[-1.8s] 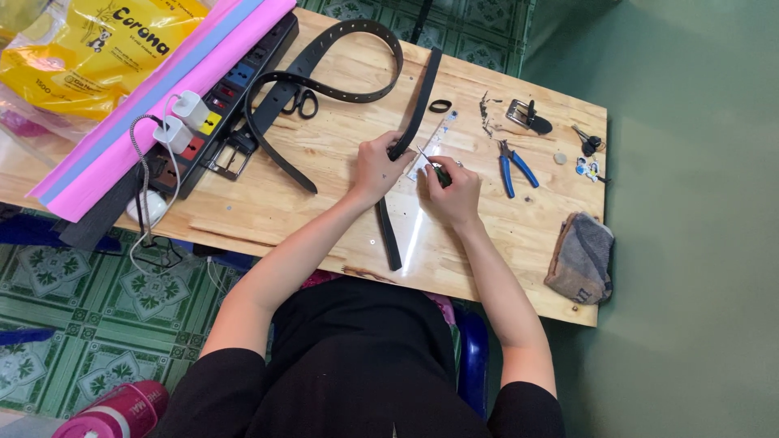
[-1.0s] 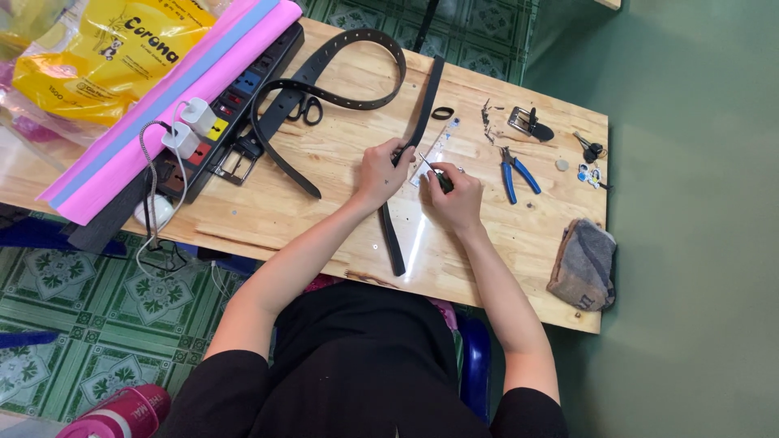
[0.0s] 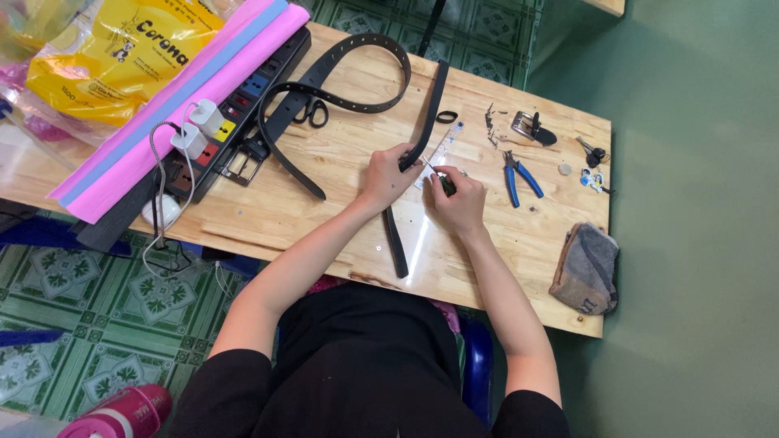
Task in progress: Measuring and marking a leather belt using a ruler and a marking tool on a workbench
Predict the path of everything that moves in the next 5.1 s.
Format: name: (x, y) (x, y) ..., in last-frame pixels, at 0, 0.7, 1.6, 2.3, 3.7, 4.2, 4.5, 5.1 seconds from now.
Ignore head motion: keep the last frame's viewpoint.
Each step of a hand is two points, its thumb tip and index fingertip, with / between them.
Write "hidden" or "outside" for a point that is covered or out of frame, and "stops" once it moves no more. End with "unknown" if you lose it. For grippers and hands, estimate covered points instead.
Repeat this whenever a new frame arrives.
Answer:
green-handled screwdriver: (442, 180) (444, 178) (449, 181) (447, 181) (436, 175) (435, 174) (433, 171) (435, 166)

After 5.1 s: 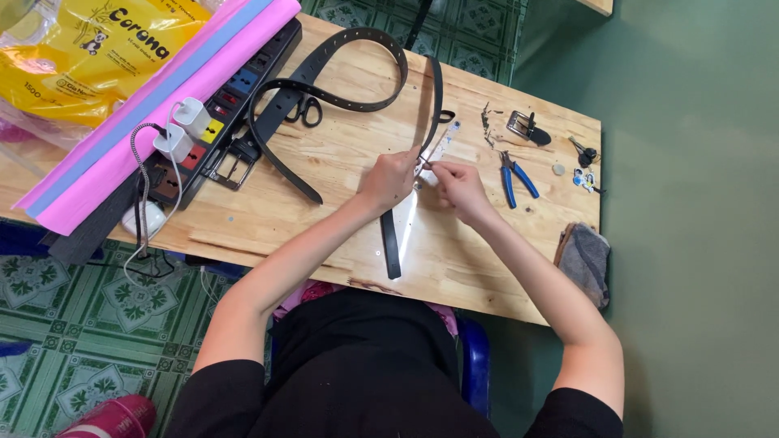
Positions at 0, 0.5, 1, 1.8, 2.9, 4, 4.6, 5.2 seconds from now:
green-handled screwdriver: (436, 169) (437, 172) (437, 171) (438, 167) (444, 185) (459, 183) stops
right hand: (434, 167)/(426, 163) (436, 168)/(424, 168) (430, 175)/(427, 163) (437, 163)/(426, 164) (434, 183)/(443, 177) (454, 174)/(451, 172) stops

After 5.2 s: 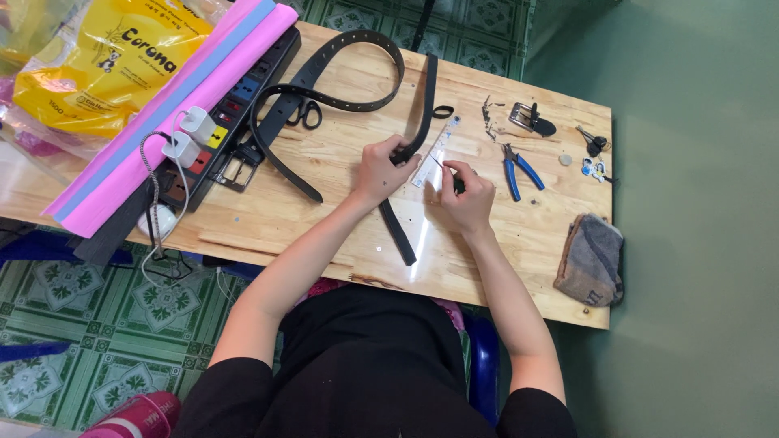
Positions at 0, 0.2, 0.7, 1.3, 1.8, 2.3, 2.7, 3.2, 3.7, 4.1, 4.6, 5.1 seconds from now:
left hand: (420, 157)/(413, 149) (421, 154)/(415, 146) (417, 147)/(415, 148) (414, 157)/(414, 150) (418, 159)/(415, 155) (418, 162)/(415, 162) stops
right hand: (446, 168)/(443, 166) (447, 167)/(443, 165) (443, 168)/(441, 165) (439, 170)/(440, 165) (434, 171)/(435, 167) (432, 172)/(433, 170) (441, 172)/(438, 170) (439, 170)/(435, 173) (436, 172)/(435, 173) (427, 182)/(432, 167) (440, 175)/(429, 156) (450, 172)/(442, 149)

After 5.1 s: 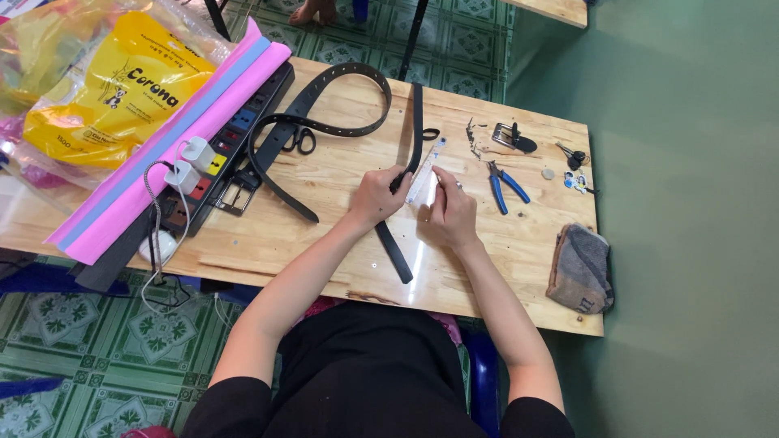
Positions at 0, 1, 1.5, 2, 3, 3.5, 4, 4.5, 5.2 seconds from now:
green-handled screwdriver: (441, 195) (439, 200) (458, 199) (461, 194) hidden hidden (457, 201) (437, 206) (438, 202)
right hand: (439, 188)/(430, 167) (425, 187)/(422, 185) (418, 194)/(416, 199) (420, 192)/(421, 195) (416, 198)/(421, 200) (420, 195)/(421, 198) (418, 201)/(421, 201) (416, 194)/(421, 190) (420, 193)/(424, 180)

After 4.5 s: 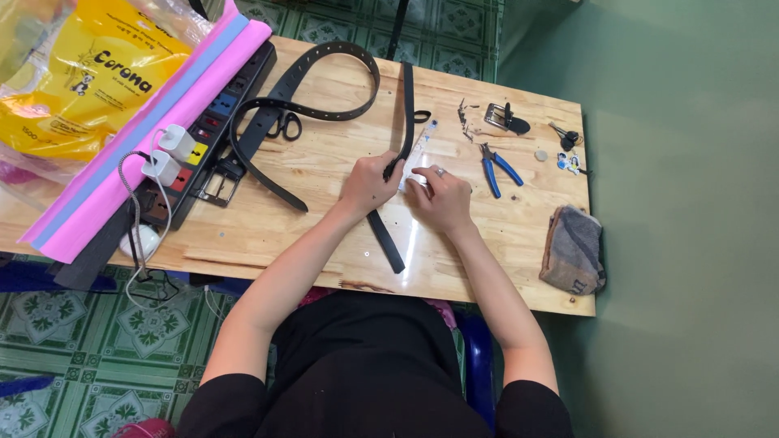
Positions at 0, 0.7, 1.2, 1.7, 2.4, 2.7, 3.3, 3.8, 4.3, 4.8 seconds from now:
left hand: (400, 164)/(397, 169) (402, 166)/(399, 169) (403, 171)/(400, 168) (404, 180)/(403, 165) (405, 172)/(404, 159) stops
right hand: (408, 180)/(412, 176) (412, 178)/(416, 165) (411, 178)/(413, 179) (415, 179)/(414, 178) (419, 171)/(420, 175) (412, 175)/(428, 172) (426, 175)/(410, 165) (426, 179)/(415, 168) (423, 184)/(411, 172) (422, 184)/(411, 174)

